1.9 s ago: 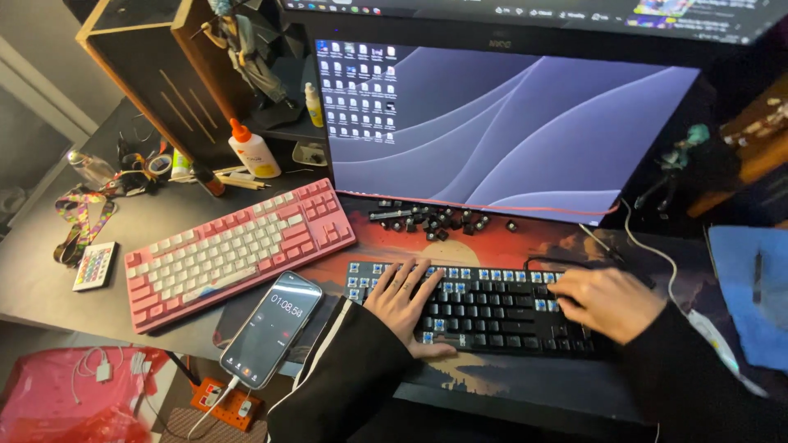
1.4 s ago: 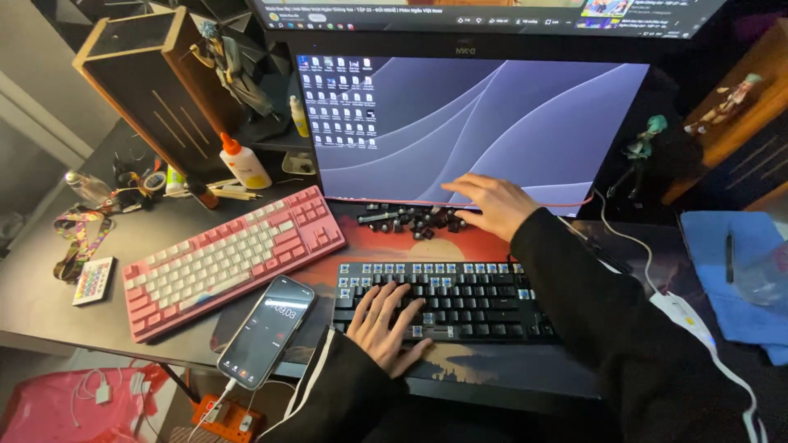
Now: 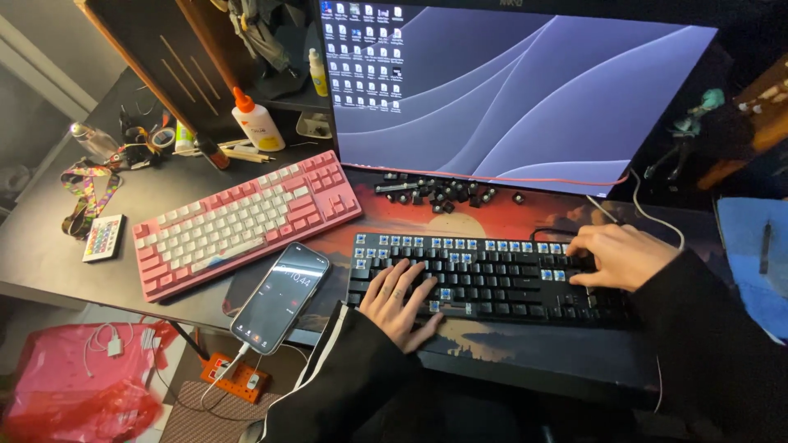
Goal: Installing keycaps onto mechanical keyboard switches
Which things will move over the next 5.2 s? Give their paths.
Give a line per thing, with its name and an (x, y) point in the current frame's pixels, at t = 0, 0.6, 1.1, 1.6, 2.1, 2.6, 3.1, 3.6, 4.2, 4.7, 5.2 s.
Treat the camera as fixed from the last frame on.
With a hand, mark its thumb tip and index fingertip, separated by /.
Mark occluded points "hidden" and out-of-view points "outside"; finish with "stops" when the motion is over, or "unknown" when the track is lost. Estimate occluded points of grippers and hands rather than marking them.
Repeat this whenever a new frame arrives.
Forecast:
right hand: (573, 283)/(572, 256) (572, 284)/(575, 259) (577, 277)/(573, 259) (537, 235)/(534, 230) (511, 227)/(511, 211) (544, 269)/(546, 257) (549, 262)/(553, 252) (517, 219)/(522, 208) (554, 268)/(556, 253) (562, 270)/(571, 255) (564, 266)/(571, 252)

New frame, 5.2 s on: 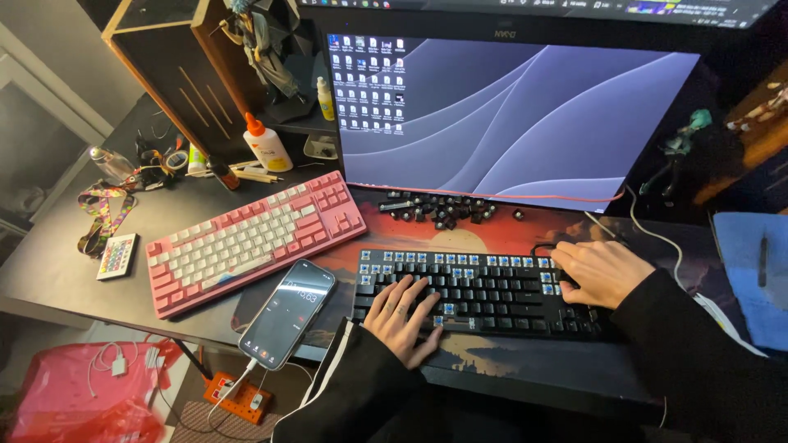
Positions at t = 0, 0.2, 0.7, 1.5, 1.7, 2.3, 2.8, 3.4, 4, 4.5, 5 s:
right hand: (566, 281)/(573, 267) (549, 262)/(557, 248) (552, 261)/(560, 256) (572, 284)/(576, 265) (570, 282)/(580, 271) (572, 276)/(580, 264) (530, 217)/(530, 210) (581, 280)/(588, 269) (594, 294)/(585, 269) (579, 299)/(579, 269) (577, 248)/(598, 268)

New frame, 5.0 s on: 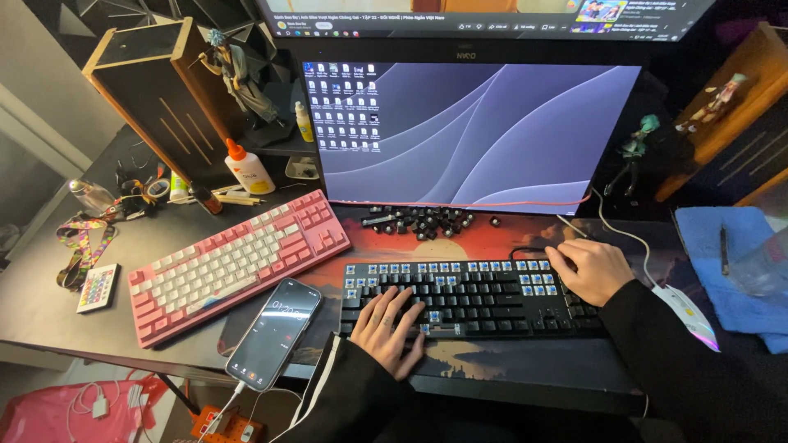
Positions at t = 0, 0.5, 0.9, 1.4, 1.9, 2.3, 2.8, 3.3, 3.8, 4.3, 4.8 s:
right hand: (552, 250)/(573, 268) (552, 248)/(574, 266) (554, 248)/(577, 266) (558, 244)/(574, 265) (547, 242)/(563, 260) (504, 223)/(530, 237) (396, 197)/(416, 199) (514, 195)/(533, 203) (568, 246)/(591, 264) (569, 241)/(596, 262) (459, 209)/(452, 187)

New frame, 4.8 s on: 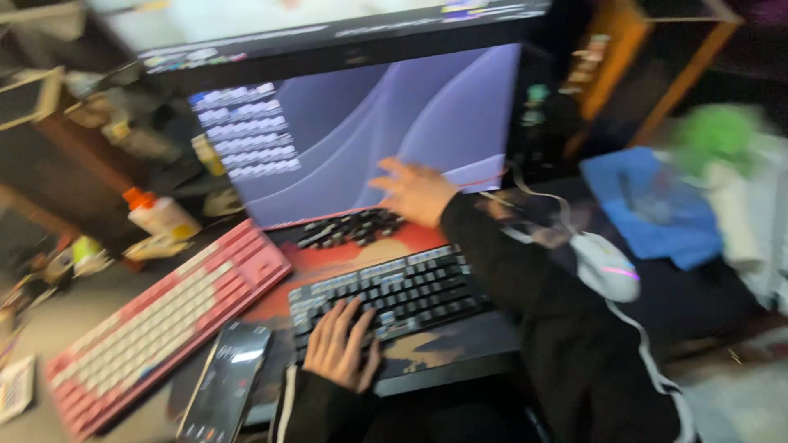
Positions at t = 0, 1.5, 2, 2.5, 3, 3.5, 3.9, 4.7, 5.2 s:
white computer mouse: (606, 266) (574, 202) (573, 204) (583, 211) stops
right hand: (383, 203)/(371, 183) (572, 207)/(565, 186) (569, 210)/(566, 186) (420, 246)/(401, 242) (345, 265)/(359, 265) (404, 230)/(392, 221) (506, 292)/(491, 274) (496, 303)/(491, 297) (487, 304)/(493, 297)

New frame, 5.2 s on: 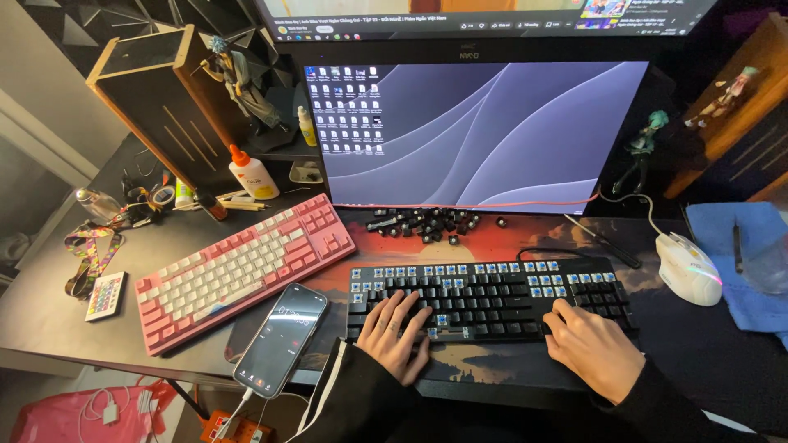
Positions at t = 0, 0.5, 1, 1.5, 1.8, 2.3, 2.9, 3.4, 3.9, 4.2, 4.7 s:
right hand: (548, 339)/(557, 334) (546, 331)/(551, 315) (469, 227)/(459, 199) (564, 336)/(556, 307) (560, 337)/(558, 310) (558, 334)/(560, 318) (556, 321)/(557, 313) (558, 322)/(563, 315) (562, 322)/(566, 322) (577, 318)/(569, 324) (582, 323)/(558, 315)

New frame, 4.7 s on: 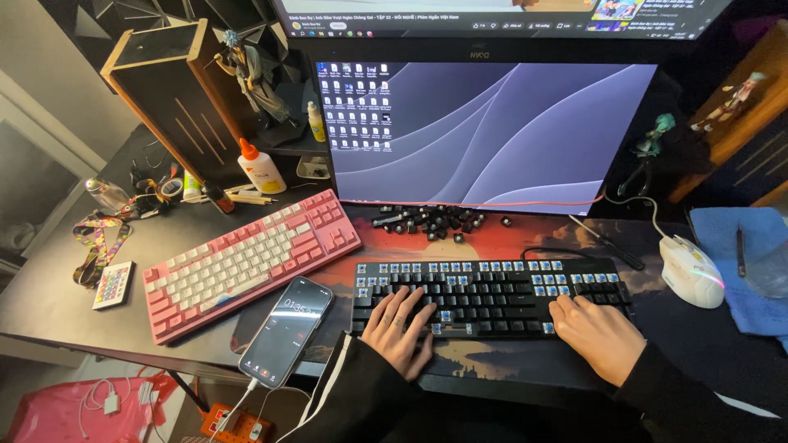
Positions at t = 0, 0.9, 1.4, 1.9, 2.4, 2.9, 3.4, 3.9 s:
right hand: (584, 323)/(561, 315) (481, 229)/(486, 222) (508, 242)/(514, 240) (575, 338)/(580, 325) (572, 341)/(579, 329) (573, 340)/(581, 333) (514, 251)/(518, 244) (588, 246)/(602, 256)

